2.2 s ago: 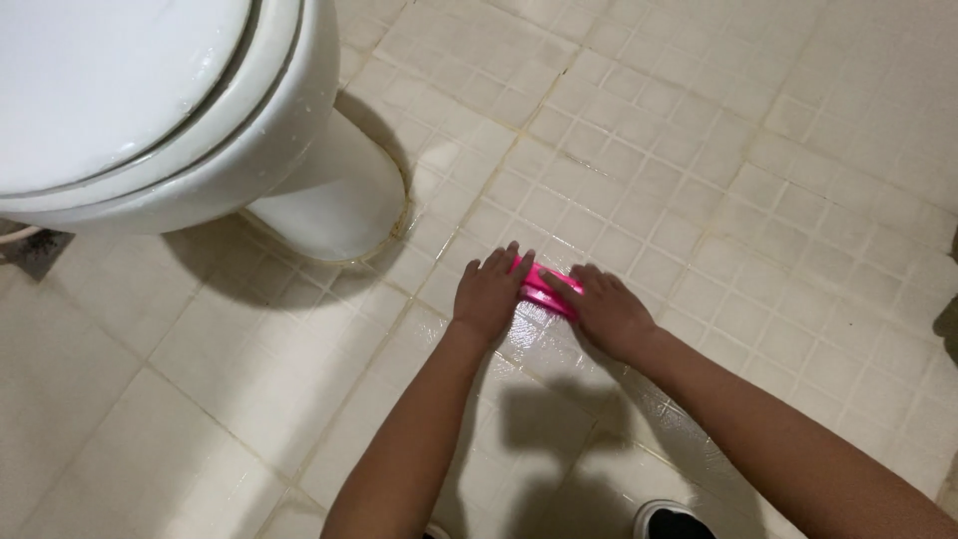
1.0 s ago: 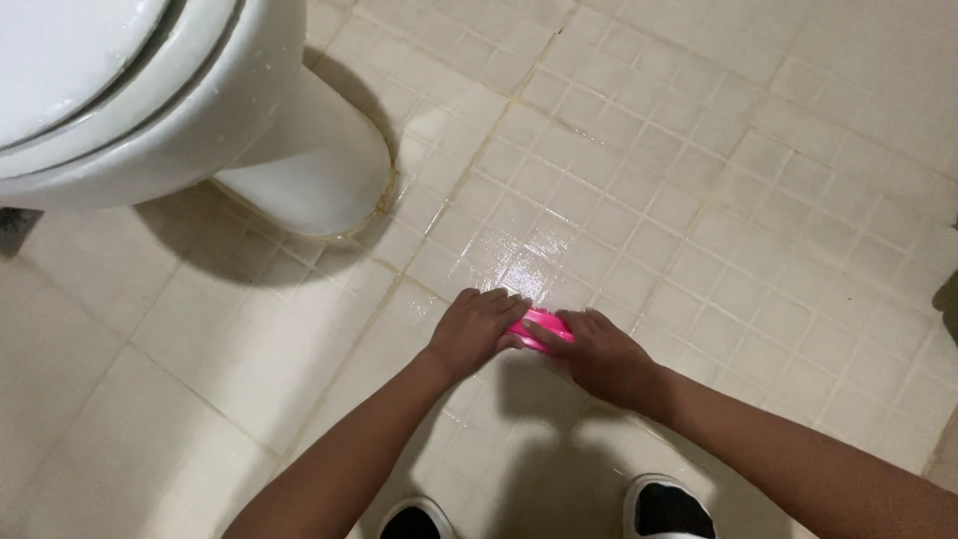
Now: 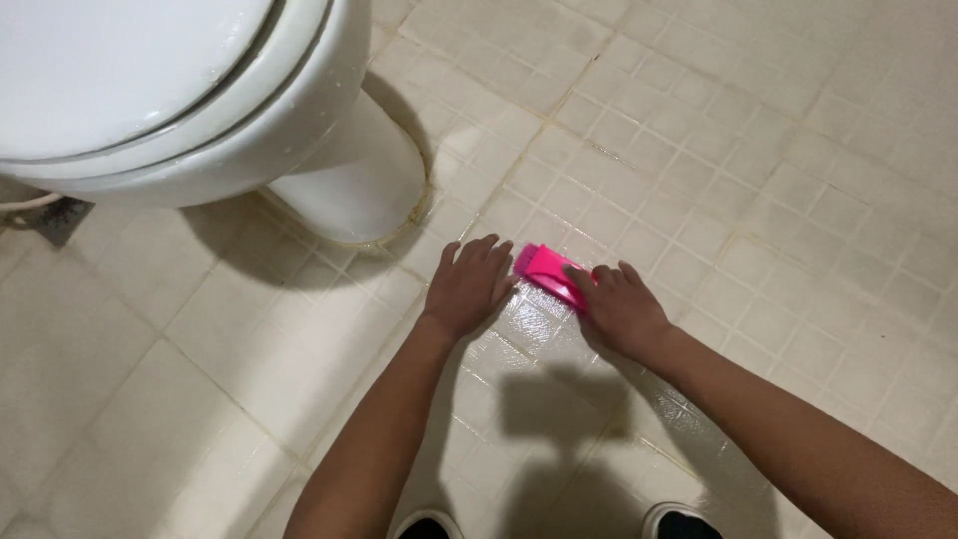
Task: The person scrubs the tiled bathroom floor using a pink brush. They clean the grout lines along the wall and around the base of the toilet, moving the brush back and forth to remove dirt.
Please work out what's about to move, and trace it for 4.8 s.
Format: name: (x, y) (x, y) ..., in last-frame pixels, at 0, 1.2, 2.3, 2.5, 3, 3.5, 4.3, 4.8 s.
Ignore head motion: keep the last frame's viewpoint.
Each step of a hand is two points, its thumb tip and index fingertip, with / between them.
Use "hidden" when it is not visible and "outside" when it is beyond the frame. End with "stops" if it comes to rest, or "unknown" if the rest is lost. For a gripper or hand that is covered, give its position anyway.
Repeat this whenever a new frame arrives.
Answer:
pink scrub brush: (557, 277) (527, 326) (583, 299) (581, 291) (530, 261) (573, 301) (526, 297) (528, 250)
left hand: (515, 282)/(508, 242) (503, 302)/(501, 271) (559, 339)/(576, 304) (564, 329)/(575, 299) (521, 297)/(526, 262) (562, 343)/(561, 311) (506, 309)/(513, 276) (509, 253)/(516, 224)
right hand: (580, 313)/(573, 266) (549, 356)/(523, 312) (601, 319)/(603, 268) (599, 309)/(595, 260) (546, 271)/(529, 226) (587, 317)/(557, 270) (545, 326)/(525, 285) (546, 281)/(532, 233)

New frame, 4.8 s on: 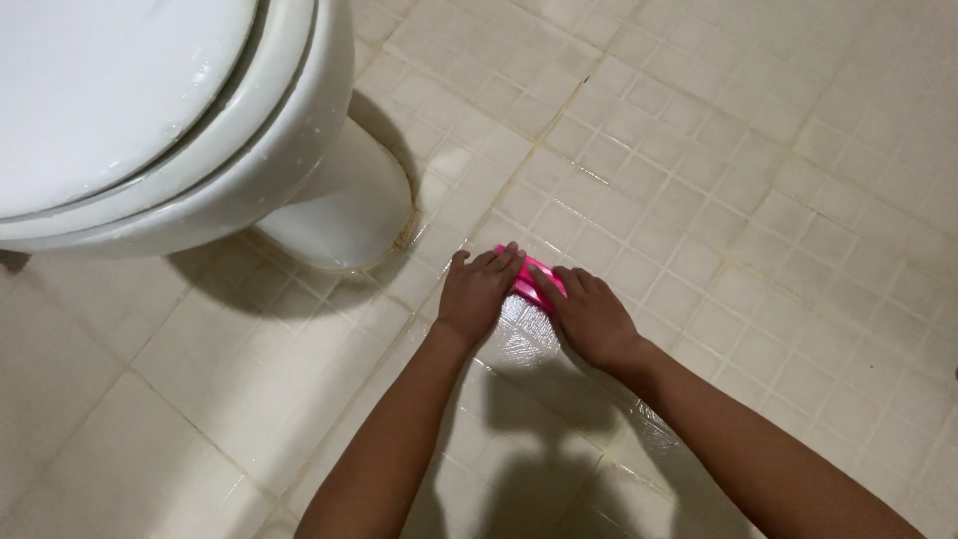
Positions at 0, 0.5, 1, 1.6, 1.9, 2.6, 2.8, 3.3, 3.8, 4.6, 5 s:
pink scrub brush: (531, 280) (540, 254) (527, 311) (497, 281) (491, 274) (477, 279) (504, 325) (498, 298) (483, 243) (471, 354) (531, 352)
left hand: (513, 282)/(520, 252) (514, 255)/(525, 226) (511, 346)/(503, 308) (494, 311)/(494, 251) (477, 311)/(486, 247) (471, 317)/(470, 255) (483, 352)/(509, 300) (471, 314)/(483, 274) (463, 262)/(465, 219) (450, 359)/(473, 328) (506, 370)/(515, 325)
right hand: (550, 313)/(536, 264) (561, 285)/(543, 238) (555, 318)/(534, 267) (553, 344)/(531, 298) (556, 337)/(540, 285) (564, 344)/(547, 292) (545, 343)/(531, 293) (516, 316)/(522, 279) (510, 263)/(513, 225) (504, 381)/(498, 339) (556, 378)/(551, 331)

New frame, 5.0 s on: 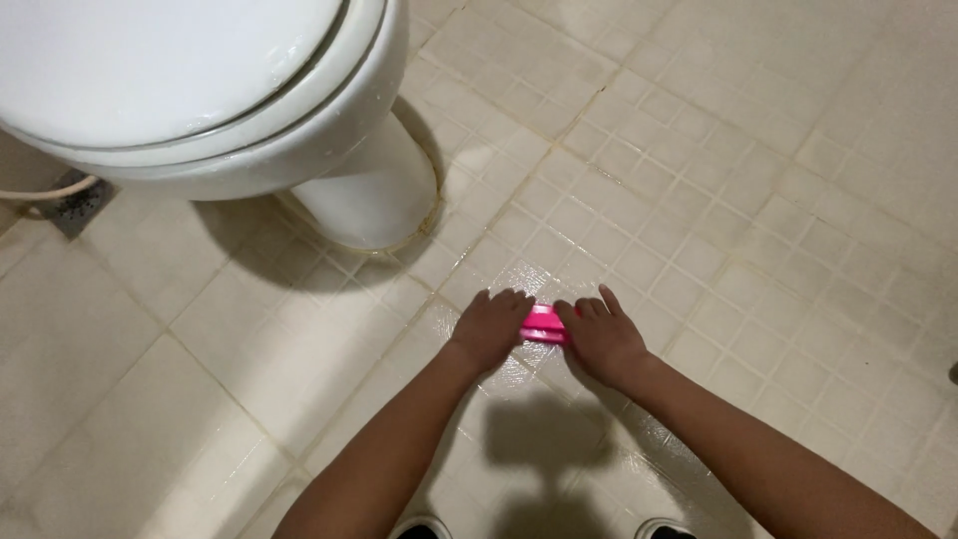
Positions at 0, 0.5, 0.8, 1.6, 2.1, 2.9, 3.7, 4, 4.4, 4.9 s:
pink scrub brush: (543, 323) (567, 344) (560, 329) (566, 347) (558, 265) (576, 295) (560, 261) (531, 288) (473, 326) (460, 336)
left hand: (520, 341)/(529, 299) (543, 360)/(553, 320) (539, 347)/(547, 315) (550, 365)/(554, 326) (539, 283)/(546, 246) (547, 313)/(566, 275) (543, 276)/(542, 240) (518, 310)/(512, 271) (455, 353)/(449, 310) (449, 363)/(438, 322)
right hand: (567, 347)/(563, 304) (595, 373)/(592, 333) (578, 359)/(571, 309) (586, 366)/(578, 329) (577, 282)/(567, 242) (605, 313)/(586, 280) (580, 279)/(569, 243) (552, 296)/(541, 267) (501, 350)/(477, 314) (486, 347)/(463, 313)

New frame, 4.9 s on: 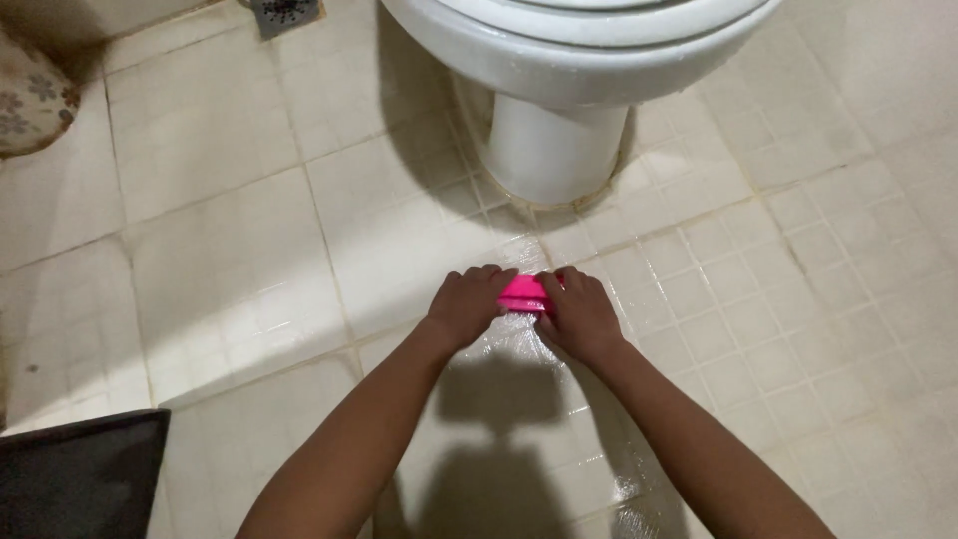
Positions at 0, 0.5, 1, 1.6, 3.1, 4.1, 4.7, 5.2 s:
pink scrub brush: (524, 293) (504, 308) (495, 325) (479, 305) (503, 304) (508, 291) (511, 298) (509, 299)
left hand: (501, 311)/(512, 270) (482, 330)/(489, 287) (467, 339)/(487, 302) (455, 320)/(472, 284) (475, 312)/(485, 290) (479, 292)/(490, 269) (483, 303)/(496, 277) (482, 308)/(497, 279)
right hand: (541, 316)/(540, 275) (527, 338)/(522, 294) (513, 356)/(518, 313) (495, 338)/(500, 294) (512, 338)/(529, 287) (515, 324)/(532, 275) (520, 332)/(534, 285) (519, 330)/(533, 284)

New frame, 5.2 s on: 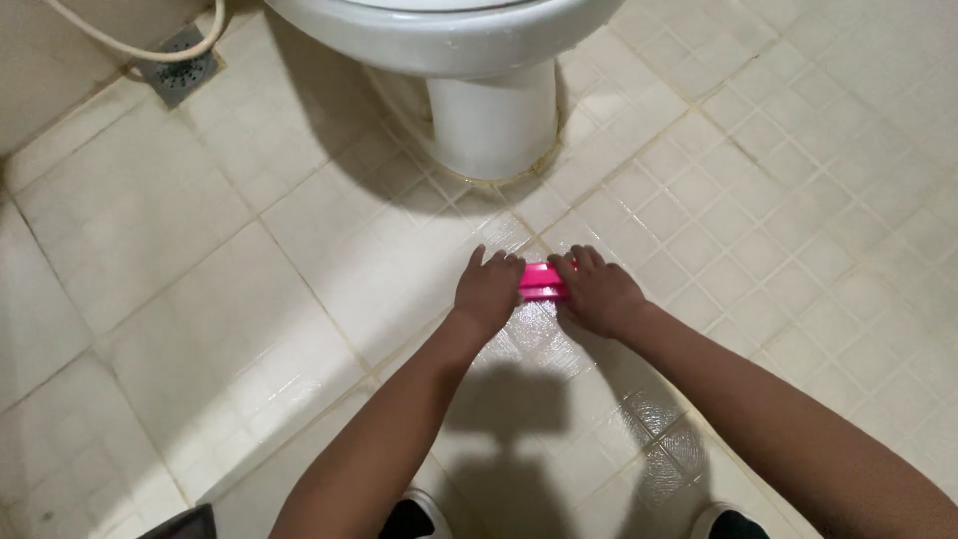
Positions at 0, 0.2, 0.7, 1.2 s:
pink scrub brush: (540, 281) (540, 307) (539, 285) (532, 268)
left hand: (517, 299)/(520, 267) (514, 324)/(522, 295) (516, 303)/(519, 275) (513, 287)/(513, 248)
right hand: (562, 307)/(559, 259) (562, 336)/(558, 289) (558, 314)/(558, 266) (557, 292)/(552, 245)

